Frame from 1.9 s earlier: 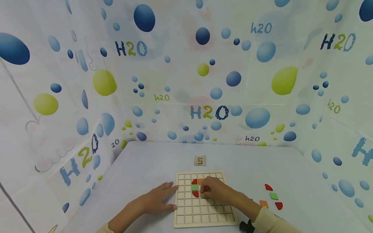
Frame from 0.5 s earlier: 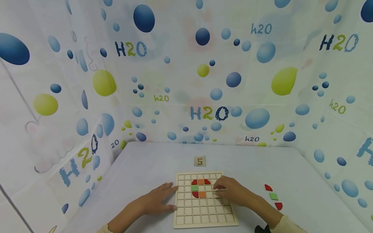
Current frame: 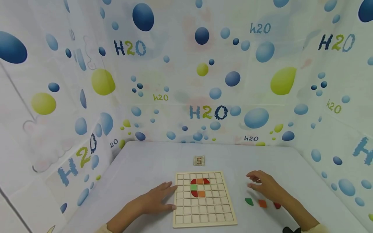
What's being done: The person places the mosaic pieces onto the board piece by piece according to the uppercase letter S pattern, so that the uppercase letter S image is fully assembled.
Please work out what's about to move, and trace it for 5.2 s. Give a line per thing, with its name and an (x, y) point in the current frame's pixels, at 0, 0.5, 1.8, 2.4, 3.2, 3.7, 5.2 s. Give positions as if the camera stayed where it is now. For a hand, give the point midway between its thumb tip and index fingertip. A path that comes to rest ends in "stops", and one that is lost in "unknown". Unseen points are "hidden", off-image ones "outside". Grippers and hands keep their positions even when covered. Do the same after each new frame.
red quarter-circle tile: (267, 187) (267, 187) (260, 182) (231, 182) (208, 192) stops
right hand: (242, 182) (259, 185) (252, 182) (224, 183) (201, 196) (202, 196) (221, 187)

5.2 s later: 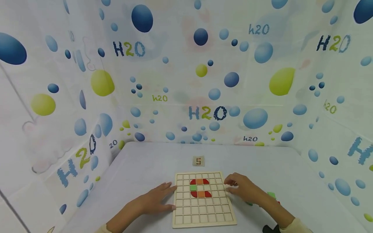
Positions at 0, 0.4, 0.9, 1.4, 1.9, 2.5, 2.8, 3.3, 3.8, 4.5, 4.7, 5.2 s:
light green square tile: (272, 195) (272, 195) (272, 196) (271, 194) (266, 191) (236, 191) (220, 197) (209, 200) stops
right hand: (220, 187) (251, 184) (263, 195) (262, 194) (258, 193) (229, 193) (213, 199) (202, 203) (204, 204) (204, 204) (207, 202) (233, 195)

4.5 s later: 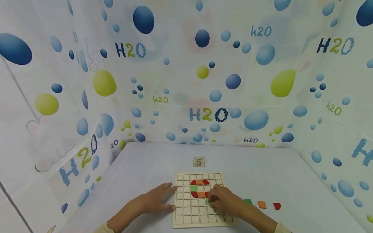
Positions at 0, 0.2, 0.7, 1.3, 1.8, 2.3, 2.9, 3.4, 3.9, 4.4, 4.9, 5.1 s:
red quarter-circle tile: (277, 206) (277, 206) (277, 206) (277, 206) (276, 204) (276, 203) (245, 196) (215, 204) (210, 205) (209, 207) stops
right hand: (204, 204) (208, 203) (234, 196) (271, 206) (268, 206) (267, 205) (237, 199) (208, 208) (202, 211) stops

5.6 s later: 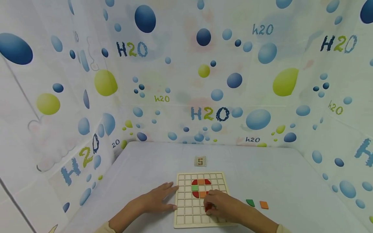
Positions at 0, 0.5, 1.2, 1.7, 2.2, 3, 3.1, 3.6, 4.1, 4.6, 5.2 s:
orange square tile: (264, 205) (264, 205) (264, 205) (264, 205) (264, 205) (264, 205) (264, 205) (264, 205) (263, 204) (261, 201) (228, 199)
right hand: (201, 213) (203, 214) (205, 215) (207, 214) (207, 214) (234, 191) (242, 190) (256, 203) (257, 204) (253, 201) (221, 199)

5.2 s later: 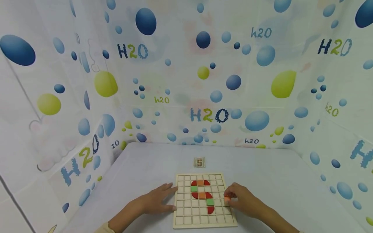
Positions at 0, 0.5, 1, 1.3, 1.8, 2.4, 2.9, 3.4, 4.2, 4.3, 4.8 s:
orange square tile: (227, 199) (206, 207) (203, 210) stops
dark green quarter-circle tile: (249, 204) (249, 204) (249, 204) (249, 204) (249, 204) (249, 203) (249, 203) (248, 202) (248, 201) (248, 202) (239, 199)
right hand: (220, 200) (198, 209) (197, 212) (196, 214) (199, 212) (234, 196) (245, 203) (243, 204) (241, 204) (241, 204) (232, 201)

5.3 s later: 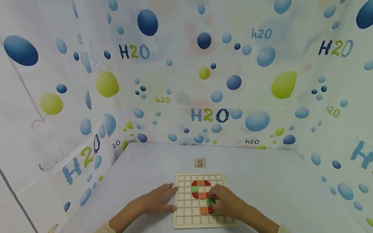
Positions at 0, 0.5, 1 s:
dark green quarter-circle tile: (212, 201) (197, 208) (196, 209)
right hand: (205, 204) (190, 213) (189, 215)

